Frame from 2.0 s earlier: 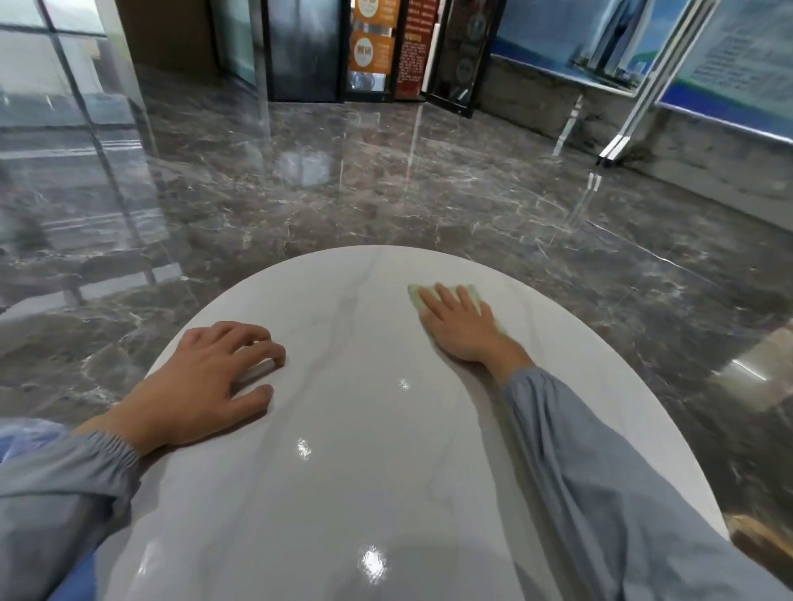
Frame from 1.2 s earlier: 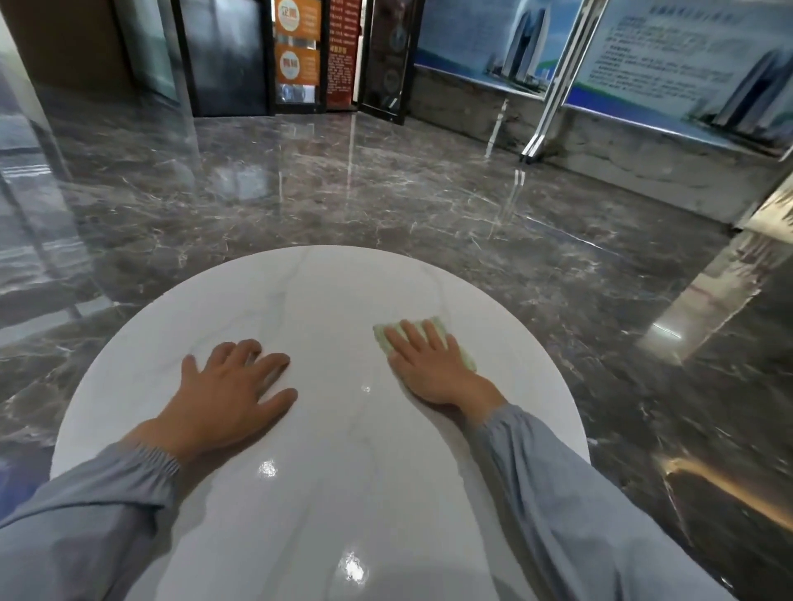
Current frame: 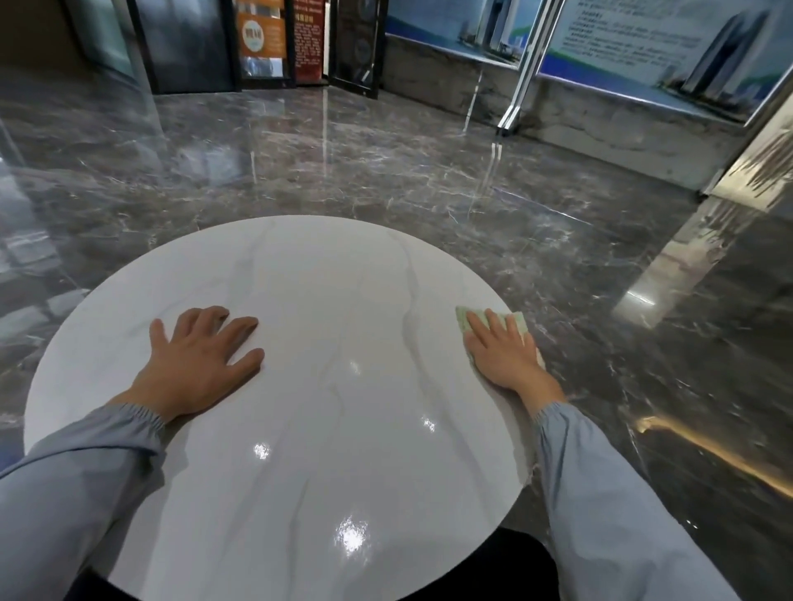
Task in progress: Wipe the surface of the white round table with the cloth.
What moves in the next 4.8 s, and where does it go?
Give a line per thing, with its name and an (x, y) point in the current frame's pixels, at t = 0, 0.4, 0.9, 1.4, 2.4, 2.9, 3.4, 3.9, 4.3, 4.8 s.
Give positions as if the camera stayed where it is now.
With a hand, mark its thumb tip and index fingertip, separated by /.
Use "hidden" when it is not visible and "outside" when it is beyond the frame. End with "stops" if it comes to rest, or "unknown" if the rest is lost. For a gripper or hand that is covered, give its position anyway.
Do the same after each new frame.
green and white wavy-striped cloth: (494, 333) (436, 398) (500, 366) (500, 407) (471, 416) (426, 515) (510, 415) (460, 511) (492, 473) (498, 505)
left hand: (256, 350)/(250, 324) (256, 349)/(249, 322) (255, 350)/(248, 325) (257, 350)/(249, 323) (256, 351)/(249, 325) (257, 353)/(249, 324) (257, 353)/(249, 325) (253, 353)/(242, 328) (279, 473)/(282, 449) (413, 556)/(404, 520)
right hand: (469, 335)/(471, 311) (424, 415)/(412, 377) (477, 367)/(477, 342) (475, 405)/(477, 374) (449, 427)/(445, 386) (390, 548)/(379, 481) (486, 415)/(496, 385) (436, 521)/(451, 474) (479, 490)/(522, 460) (511, 533)/(530, 499)

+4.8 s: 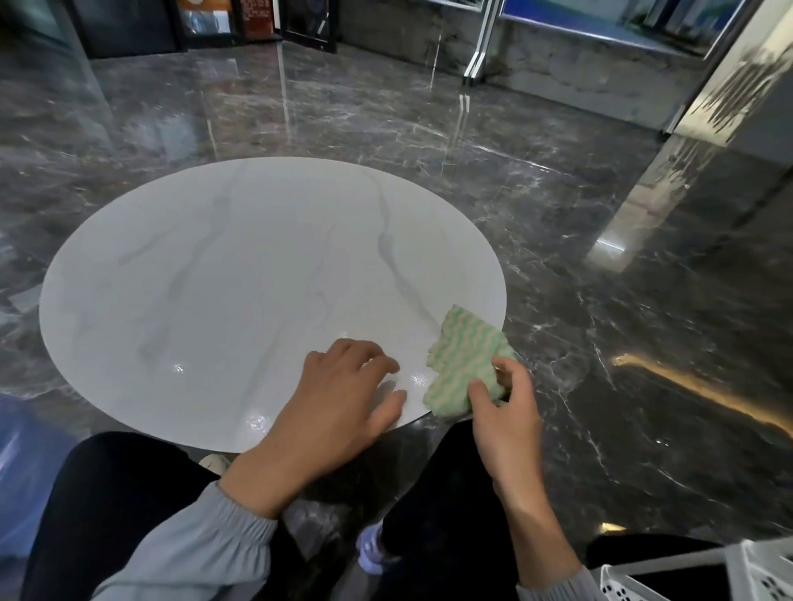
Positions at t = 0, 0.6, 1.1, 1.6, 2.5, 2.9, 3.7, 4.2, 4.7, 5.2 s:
green and white wavy-striped cloth: (467, 361) (476, 343) (479, 341) (463, 356) (471, 340) (480, 320) (406, 305) (445, 322) (368, 394) (337, 394)
left hand: (399, 393)/(390, 378) (462, 356)/(441, 319) (460, 318)/(446, 330) (443, 345)/(425, 332) (344, 376)/(336, 371) (297, 362)/(291, 359) (293, 362)/(286, 362) (278, 364)/(278, 363) (278, 363)/(278, 363) (272, 359)/(275, 360)
right hand: (478, 378)/(493, 354) (481, 299)/(483, 280) (478, 296)/(480, 275) (461, 314)/(465, 296) (465, 349)/(495, 327) (474, 325)/(487, 295) (385, 305)/(383, 272) (425, 324)/(417, 292) (345, 411)/(325, 358) (312, 413)/(302, 358)

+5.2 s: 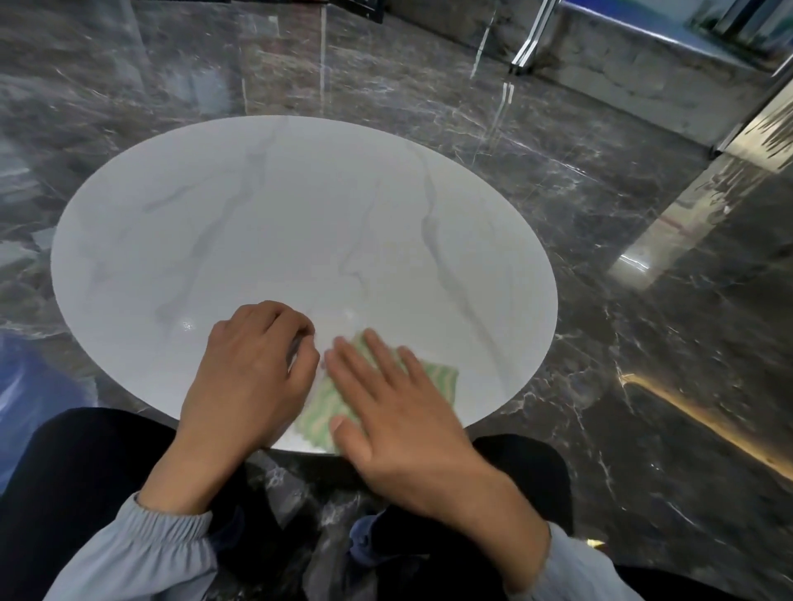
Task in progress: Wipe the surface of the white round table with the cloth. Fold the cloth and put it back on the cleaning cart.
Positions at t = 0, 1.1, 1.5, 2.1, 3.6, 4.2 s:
green and white wavy-striped cloth: (369, 392) (496, 319) (486, 341) (409, 393) outside hidden
left hand: (301, 342)/(303, 342) (309, 353)/(305, 349) (310, 354)/(305, 349) (316, 354)/(309, 351) outside outside
right hand: (341, 410)/(334, 345) (477, 315)/(482, 281) (464, 336)/(476, 298) (442, 369)/(448, 339) outside unknown

